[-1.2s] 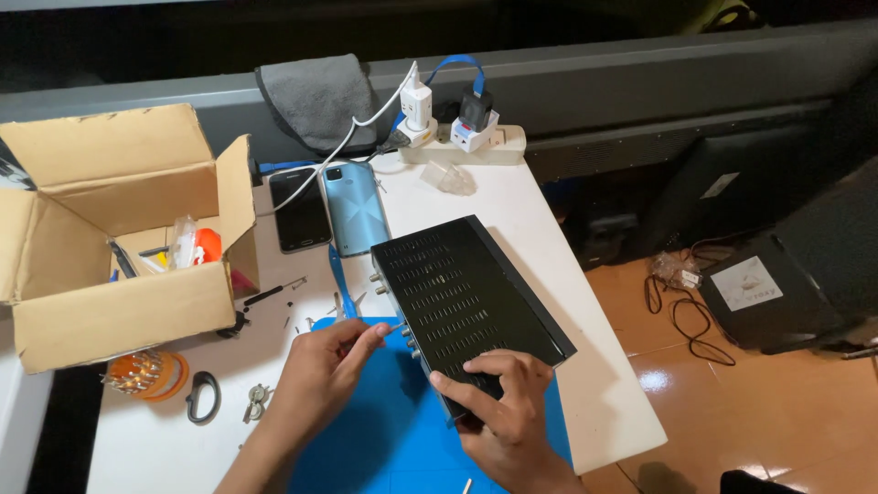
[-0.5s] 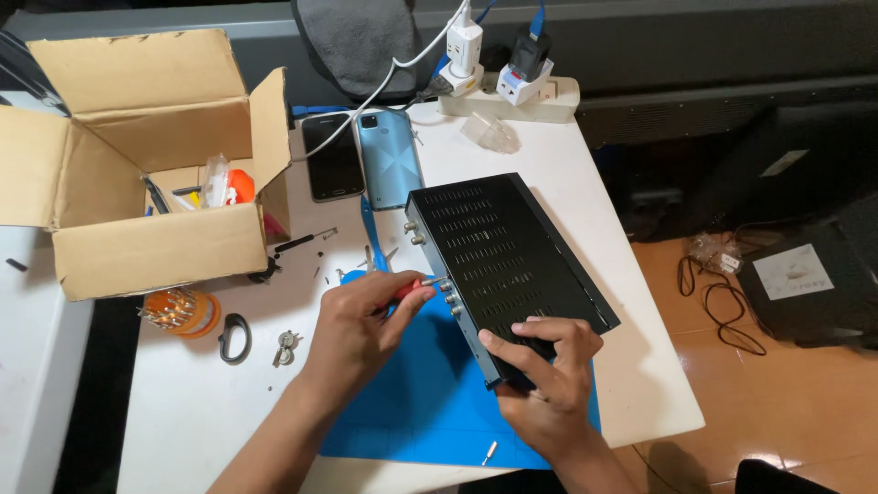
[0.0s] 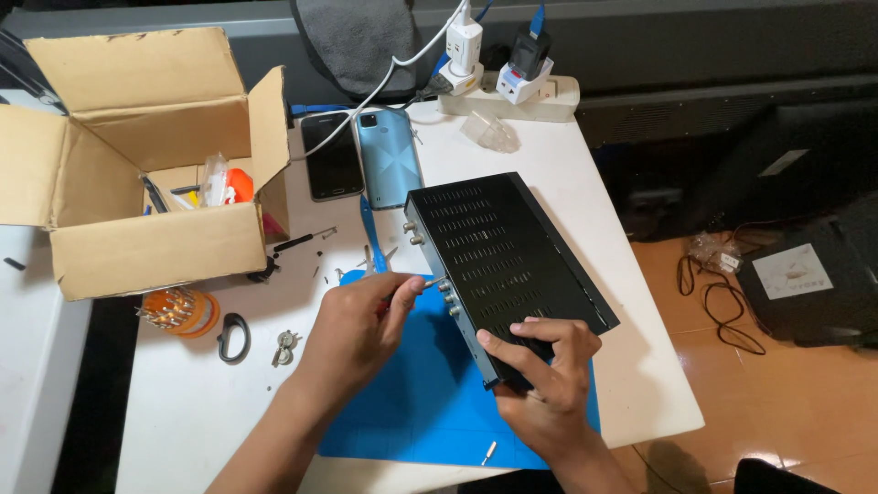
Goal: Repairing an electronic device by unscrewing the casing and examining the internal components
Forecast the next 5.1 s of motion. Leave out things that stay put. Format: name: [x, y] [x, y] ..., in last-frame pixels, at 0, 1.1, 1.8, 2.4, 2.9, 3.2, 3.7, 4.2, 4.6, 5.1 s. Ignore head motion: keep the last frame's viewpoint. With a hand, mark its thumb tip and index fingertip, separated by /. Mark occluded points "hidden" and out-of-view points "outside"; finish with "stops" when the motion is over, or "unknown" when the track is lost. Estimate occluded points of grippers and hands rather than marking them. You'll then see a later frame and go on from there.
black set-top box with silver rear panel: [506, 273] [491, 285] [521, 294] [519, 299] [522, 320] [525, 317] [502, 304] stops
red-handled screwdriver: [420, 285] [321, 249] [345, 268] [337, 272] [354, 281] [356, 296] [375, 317] stops
left hand: [419, 286]/[421, 285] [352, 242]/[338, 243] [375, 266]/[369, 271] [375, 277]/[360, 284] [429, 322]/[378, 289] [432, 308]/[371, 304] [444, 319]/[386, 317] stops
right hand: [515, 371]/[484, 337] [514, 363]/[567, 334] [578, 366]/[618, 313] [661, 351]/[618, 299] [589, 389]/[616, 321] [592, 374]/[632, 321] [512, 300]/[520, 294] [527, 321]/[520, 305] [526, 321]/[542, 289] [529, 315]/[537, 279]

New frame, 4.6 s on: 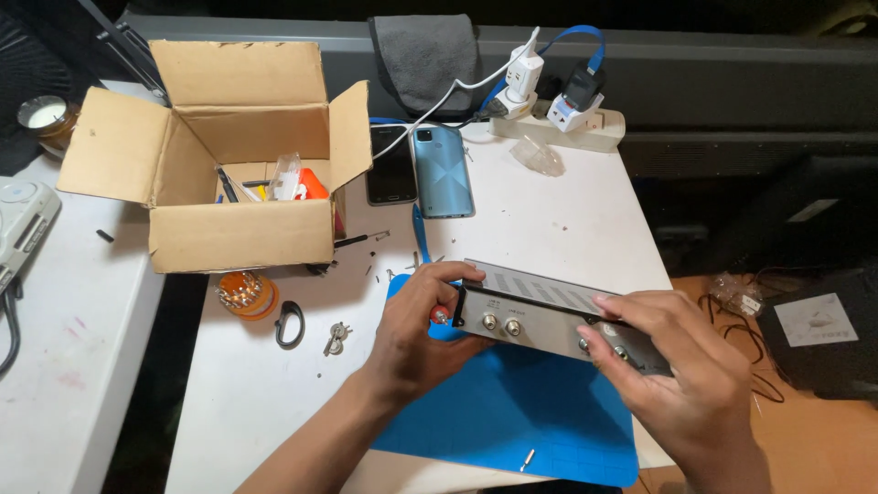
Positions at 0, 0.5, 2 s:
red-handled screwdriver: [439, 314] [440, 314] [438, 295]
left hand: [499, 330]/[453, 315] [499, 330]/[453, 314] [486, 345]/[470, 279]
right hand: [582, 333]/[602, 304] [584, 328]/[598, 295] [581, 351]/[608, 318]

